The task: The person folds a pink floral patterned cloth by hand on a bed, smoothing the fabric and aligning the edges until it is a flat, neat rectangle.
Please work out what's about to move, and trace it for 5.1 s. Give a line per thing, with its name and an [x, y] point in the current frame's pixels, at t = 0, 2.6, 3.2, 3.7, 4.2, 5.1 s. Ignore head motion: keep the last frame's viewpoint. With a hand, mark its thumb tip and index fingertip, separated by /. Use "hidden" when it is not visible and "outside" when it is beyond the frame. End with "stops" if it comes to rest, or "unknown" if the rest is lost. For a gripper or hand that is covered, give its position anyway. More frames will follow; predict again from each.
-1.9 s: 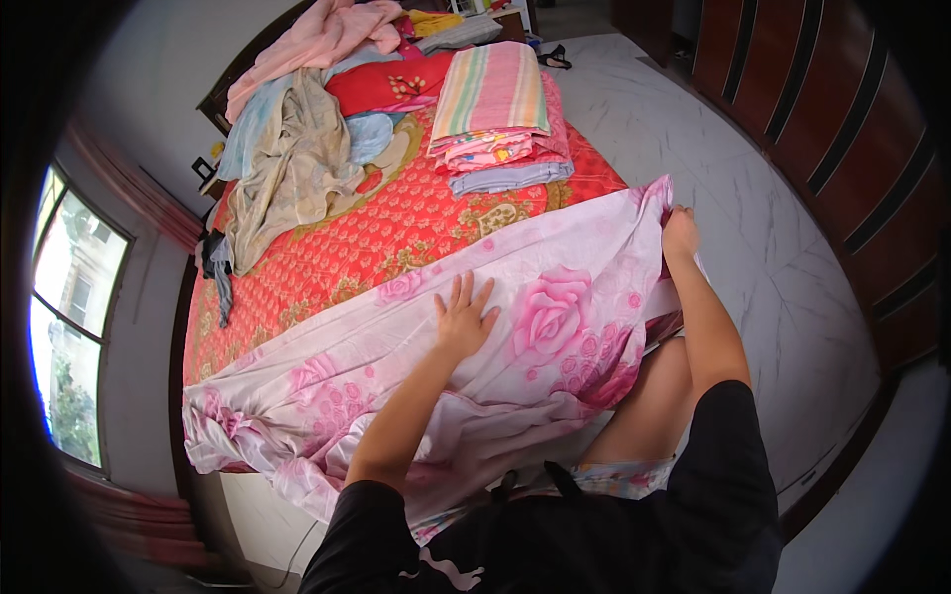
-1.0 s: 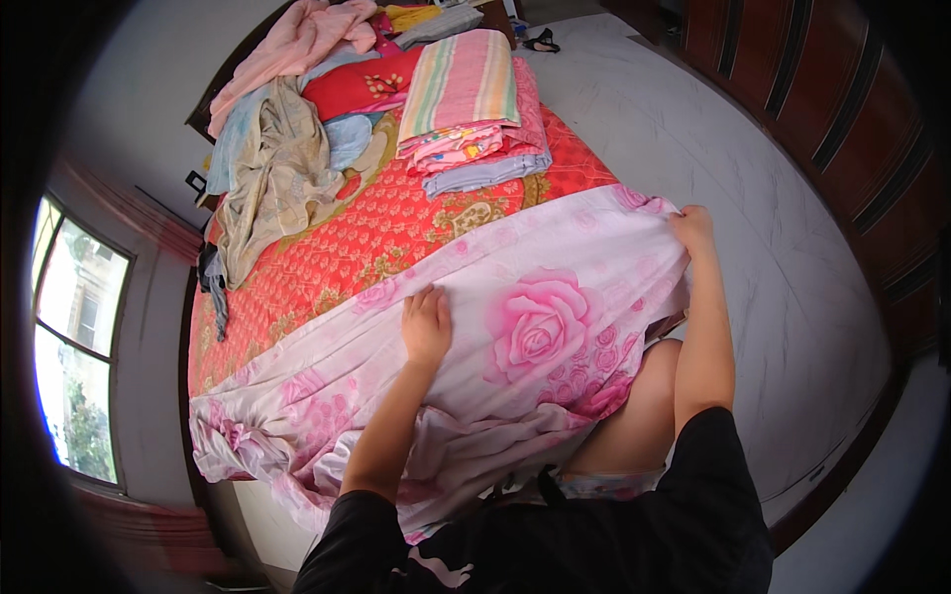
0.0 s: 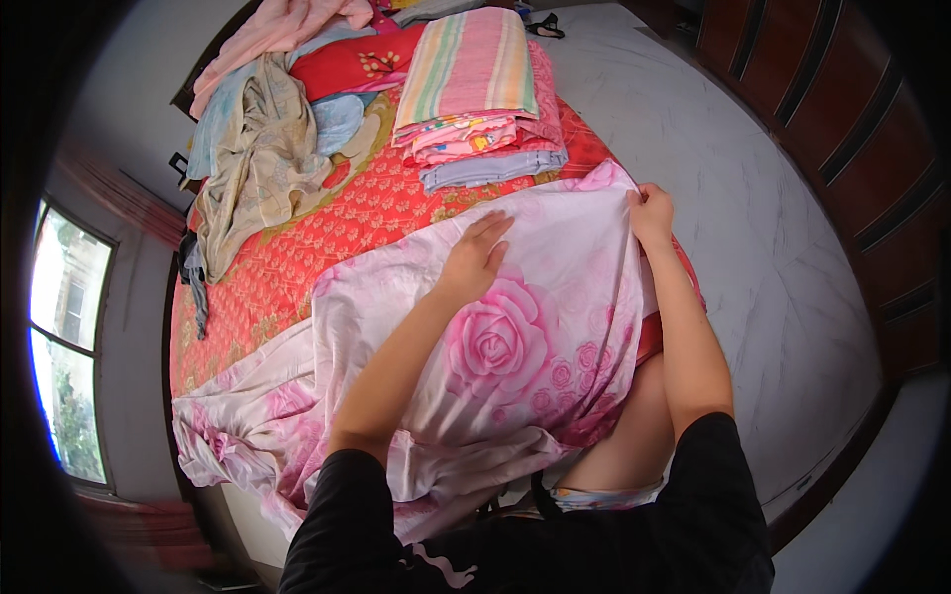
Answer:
pink floral cloth: [453, 356] [365, 423] [297, 384] [380, 324] [391, 321] [430, 298]
left hand: [497, 247]/[503, 223] [375, 537]/[367, 502] [186, 335]/[185, 307] [443, 420]/[418, 383] [445, 394]/[431, 361] [419, 262]/[408, 237]
right hand: [623, 194]/[630, 197] [503, 442]/[494, 434] [445, 217]/[446, 190] [573, 226]/[601, 196] [571, 210]/[585, 210] [682, 230]/[691, 227]

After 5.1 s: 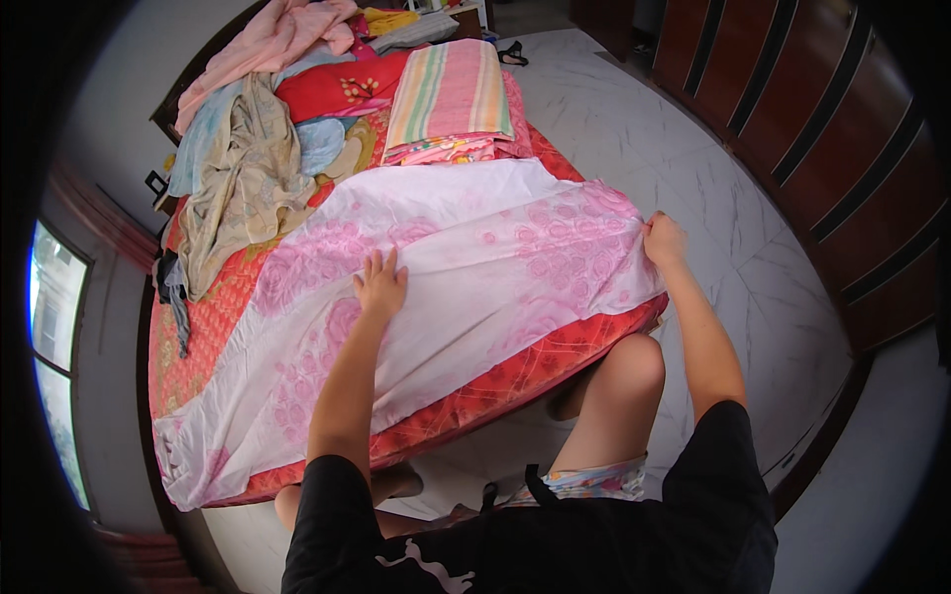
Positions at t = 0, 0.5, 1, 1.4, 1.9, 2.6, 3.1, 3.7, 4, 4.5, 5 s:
pink floral cloth: [416, 304] [401, 292] [374, 320] [370, 321] [362, 321] [294, 382] [255, 414] [233, 441] [220, 444] [220, 443] [193, 454]
left hand: [404, 272]/[392, 250] [415, 284]/[397, 258] [412, 412]/[397, 372] [402, 394]/[388, 364] [408, 401]/[403, 393] [306, 475]/[292, 453] [264, 470]/[253, 461] [215, 462]/[212, 458] [182, 458]/[176, 452] [168, 467]/[171, 468] [162, 466]/[161, 462]
right hand: [640, 232]/[649, 229] [531, 178]/[538, 174] [540, 208]/[546, 189] [605, 305]/[619, 293] [651, 276]/[654, 265] [379, 400]/[370, 389] [298, 460]/[288, 450] [287, 484]/[282, 479] [262, 471]/[255, 456] [270, 456]/[261, 440] [203, 475]/[199, 471]

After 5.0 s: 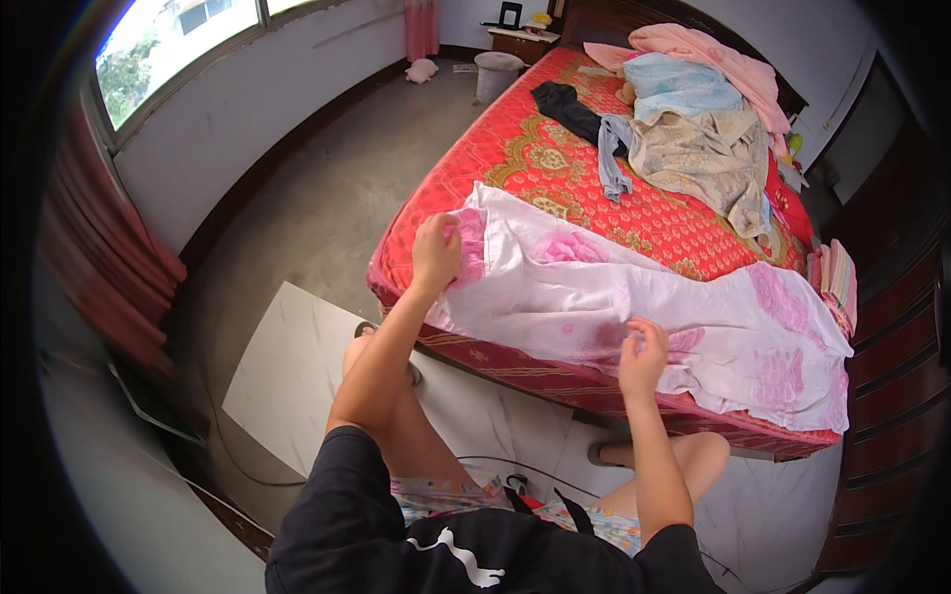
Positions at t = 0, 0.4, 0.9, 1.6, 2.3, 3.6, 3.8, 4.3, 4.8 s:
pink floral cloth: [632, 304] [588, 302] [598, 292] [595, 292] [567, 271] [547, 214] [564, 230] [601, 252] [594, 235]
left hand: [459, 235]/[459, 228] [437, 229]/[437, 225] [484, 179]/[479, 178] [429, 260]/[439, 258] [426, 227]/[432, 231] [453, 177]/[450, 168] [467, 209]/[460, 208] [460, 261]/[464, 260] [452, 164]/[458, 168]
right hand: [631, 338]/[632, 330] [449, 329]/[444, 302] [428, 317]/[431, 304] [551, 310]/[552, 301] [580, 339]/[564, 315] [567, 235]/[568, 218] [585, 343]/[590, 330] [666, 345]/[663, 335] [720, 312]/[723, 304]

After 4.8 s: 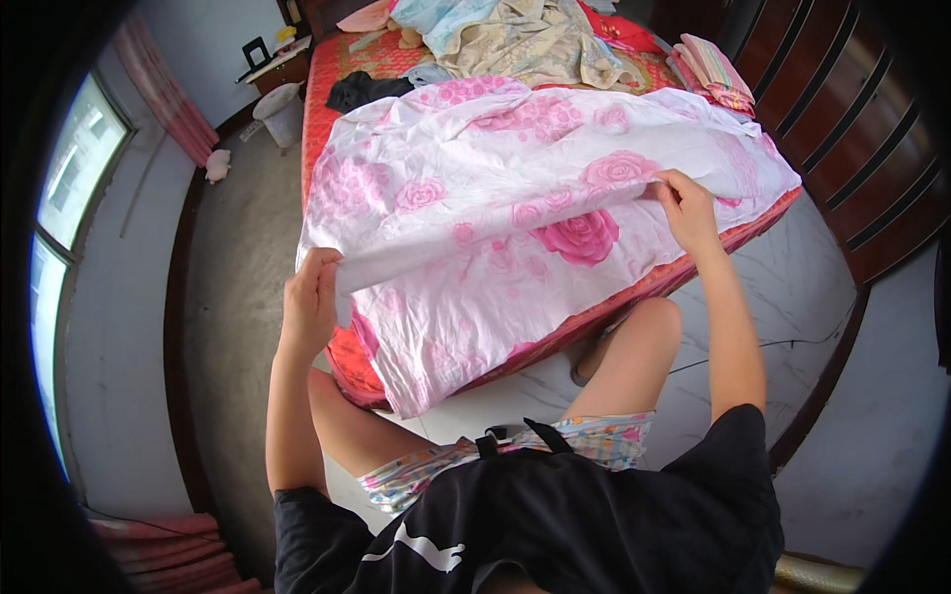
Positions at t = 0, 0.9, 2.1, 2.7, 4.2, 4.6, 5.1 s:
pink floral cloth: [513, 215] [465, 233] [431, 249] [417, 248] [438, 227] [426, 233] [418, 234]
left hand: [329, 263]/[337, 260] [373, 362]/[373, 368] [365, 399]/[353, 393] [325, 341]/[318, 315] [282, 265]/[280, 248] stops
right hand: [660, 189]/[657, 180] [411, 388]/[402, 377] [472, 358]/[464, 354] [353, 412]/[347, 407] [474, 207]/[458, 189] [439, 216]/[428, 205] [429, 224]/[423, 211]

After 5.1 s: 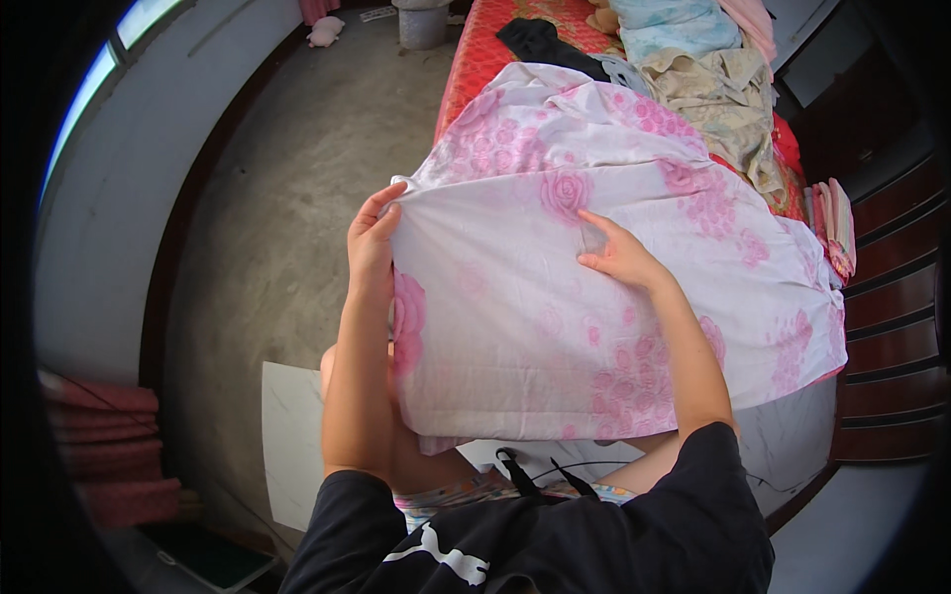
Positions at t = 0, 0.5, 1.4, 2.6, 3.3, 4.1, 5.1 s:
pink floral cloth: [587, 267] [591, 264] [618, 288] [632, 313] [644, 307] [675, 303] [643, 299]
left hand: [398, 205]/[405, 187] [400, 206]/[407, 190] [420, 246]/[382, 214] [422, 423]/[410, 410] [449, 413]/[456, 415] [423, 144]/[419, 146] [420, 392]/[404, 377]
right hand: [588, 252]/[586, 234] [621, 232]/[622, 229] [545, 428]/[543, 407] [602, 423]/[598, 411] [602, 393]/[601, 384] [716, 314]/[715, 289] [677, 414]/[675, 390]

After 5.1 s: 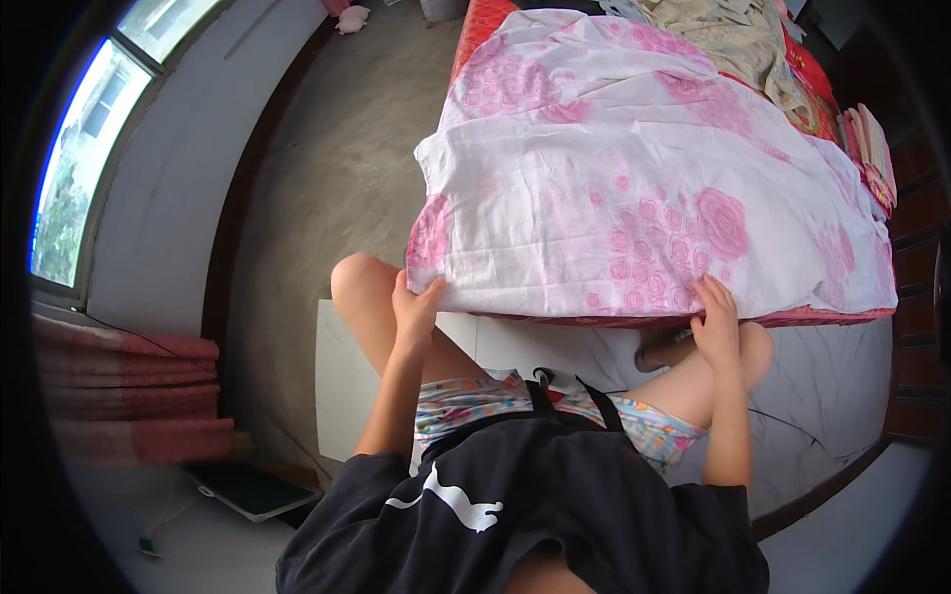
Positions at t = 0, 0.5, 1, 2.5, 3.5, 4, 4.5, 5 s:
pink floral cloth: [639, 178] [653, 182] [685, 188] [658, 170] [629, 166] [627, 160] [697, 204] [722, 218]
left hand: [436, 279]/[425, 269] [370, 241]/[348, 221] [597, 271]/[596, 237] [632, 170]/[631, 155] [630, 154]/[619, 125] [623, 138]/[608, 120] [553, 146]/[574, 140] [357, 118]/[405, 98]
right hand: [703, 313]/[697, 285] [632, 307]/[624, 283] [726, 265]/[731, 247] [680, 135]/[679, 125] [665, 76]/[672, 66] [690, 66]/[683, 56] [696, 261]/[713, 225] [810, 141]/[803, 141]

